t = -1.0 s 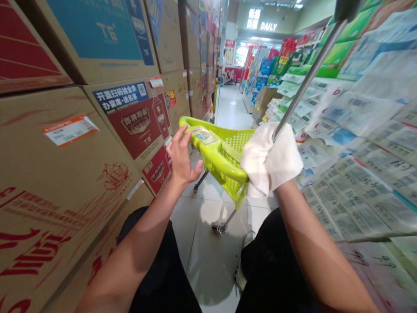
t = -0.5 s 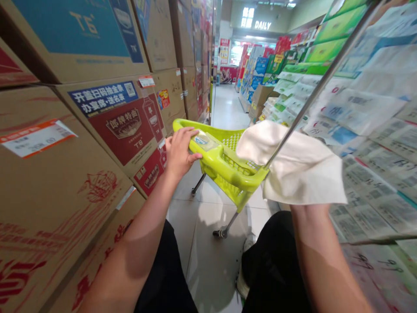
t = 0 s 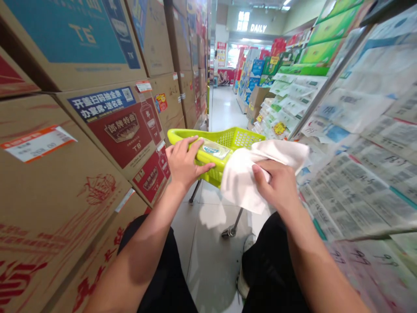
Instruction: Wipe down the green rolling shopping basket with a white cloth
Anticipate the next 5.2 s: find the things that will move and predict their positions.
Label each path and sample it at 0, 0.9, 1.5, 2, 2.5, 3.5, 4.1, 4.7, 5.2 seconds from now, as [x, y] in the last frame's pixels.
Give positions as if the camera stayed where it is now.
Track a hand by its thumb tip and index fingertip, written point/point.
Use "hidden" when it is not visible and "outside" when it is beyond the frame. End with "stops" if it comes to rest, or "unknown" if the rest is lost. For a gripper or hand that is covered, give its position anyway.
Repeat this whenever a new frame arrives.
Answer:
green rolling shopping basket: [219, 158] [221, 162] [223, 165] [219, 161] [224, 174] [227, 140] [226, 142] [221, 158] [218, 161]
white cloth: [255, 172] [265, 161] [266, 165] [253, 160] [244, 149] [245, 162] [250, 164] [252, 160] [250, 159]
left hand: [214, 165]/[204, 141] [221, 166]/[208, 144] [209, 166]/[206, 145] [194, 155]/[189, 146] [211, 160]/[202, 148] [213, 168]/[214, 147] [213, 168]/[215, 153] [216, 167]/[209, 159] [213, 169]/[205, 157]
right hand: [252, 166]/[253, 175] [264, 170]/[259, 169] [266, 153]/[267, 165] [253, 144]/[257, 154] [216, 150]/[215, 144] [247, 126]/[250, 141] [270, 128]/[263, 129] [244, 142]/[250, 152] [244, 151]/[243, 144]

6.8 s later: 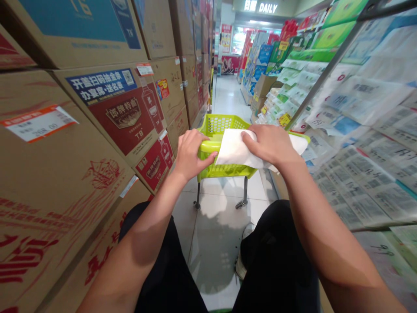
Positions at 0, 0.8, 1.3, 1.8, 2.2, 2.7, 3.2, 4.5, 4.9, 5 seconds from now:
right hand: [241, 134]/[248, 138] [237, 152]/[242, 132] [238, 139]/[247, 136] [238, 137]/[244, 136] [242, 138]/[246, 132] [237, 136]/[243, 139] [236, 148]/[242, 132] [235, 138]/[240, 136] stops

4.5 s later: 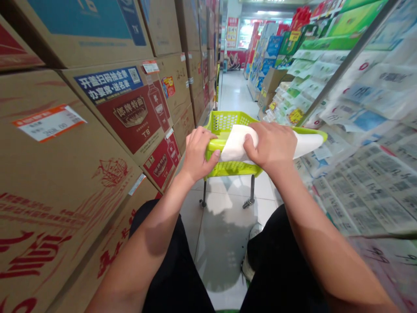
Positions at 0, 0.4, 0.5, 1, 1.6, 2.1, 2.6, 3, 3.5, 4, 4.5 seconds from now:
green rolling shopping basket: [228, 140] [230, 138] [229, 139] [228, 139] [233, 141] [245, 145] [249, 133] [251, 142] [254, 152] [256, 146] [255, 145]
white cloth: [261, 143] [263, 154] [262, 153] [274, 144] [275, 143] [287, 163] [277, 154] [279, 169] [329, 157] [283, 162] [263, 164]
left hand: [223, 153]/[219, 141] [227, 156]/[224, 144] [227, 157]/[224, 143] [220, 158]/[218, 128] [220, 160]/[216, 131] [230, 160]/[231, 139] [224, 156]/[223, 136] [226, 163]/[226, 139] [223, 159]/[220, 147] [223, 165]/[213, 163] [224, 170]/[213, 168]
right hand: [245, 135]/[250, 134] [243, 131]/[253, 140] [244, 132]/[252, 139] [236, 150]/[239, 143] [239, 145]/[244, 150] [259, 145]/[272, 161] [236, 150]/[241, 153] [257, 155]/[271, 166] [344, 142]/[347, 161] [254, 150]/[261, 156] [227, 164]/[232, 165]

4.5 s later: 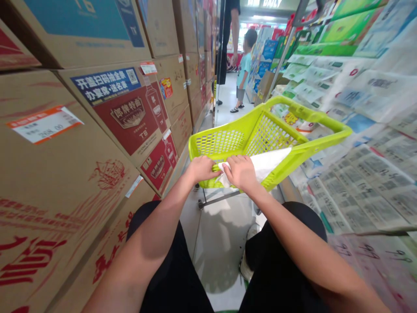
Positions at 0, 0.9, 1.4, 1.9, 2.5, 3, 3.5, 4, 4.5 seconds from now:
white cloth: [261, 165] [263, 166] [295, 156] [257, 165] [263, 164] [252, 169] [251, 161] [250, 168] [262, 161]
left hand: [223, 171]/[211, 169] [218, 173]/[211, 169] [217, 173]/[208, 169] [211, 170]/[204, 168] [214, 171]/[206, 169] [225, 167]/[222, 162] [228, 164]/[221, 160] [213, 174]/[204, 170] [222, 170]/[212, 167]
right hand: [226, 165]/[231, 166] [230, 162]/[234, 165] [261, 154]/[266, 157] [228, 156]/[236, 160] [231, 166]/[235, 160] [281, 153]/[280, 151] [278, 133]/[277, 127] [240, 163]/[244, 164] [248, 156]/[250, 155]

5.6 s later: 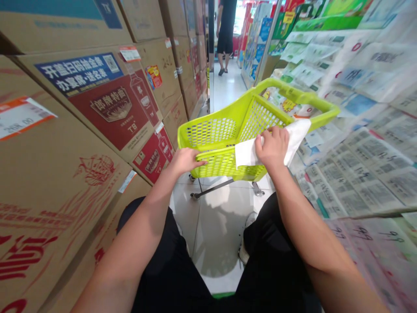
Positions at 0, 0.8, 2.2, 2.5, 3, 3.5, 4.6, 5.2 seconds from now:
white cloth: [274, 145] [244, 152] [287, 140] [257, 152] [264, 148] [286, 142] [282, 142] [275, 147]
right hand: [254, 139]/[256, 139] [232, 153]/[237, 144] [253, 142]/[252, 142] [226, 158]/[228, 151] [230, 155]/[232, 148] [250, 144]/[251, 142] [251, 143]/[251, 141] [247, 144]/[247, 144]

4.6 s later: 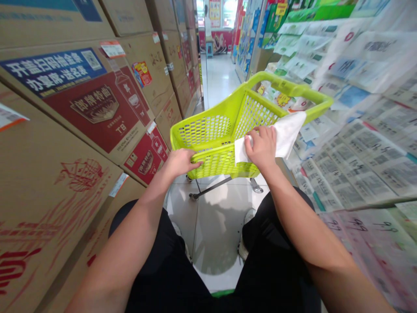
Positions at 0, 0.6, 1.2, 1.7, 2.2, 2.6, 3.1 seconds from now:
white cloth: [277, 137] [269, 143] [271, 141] [242, 152] [241, 152] [272, 141] [281, 136]
right hand: [245, 139]/[245, 137] [241, 141]/[241, 141] [242, 140]/[241, 141] [223, 152]/[224, 146] [217, 159]/[217, 148] [235, 146]/[237, 141] [244, 140]/[244, 138]

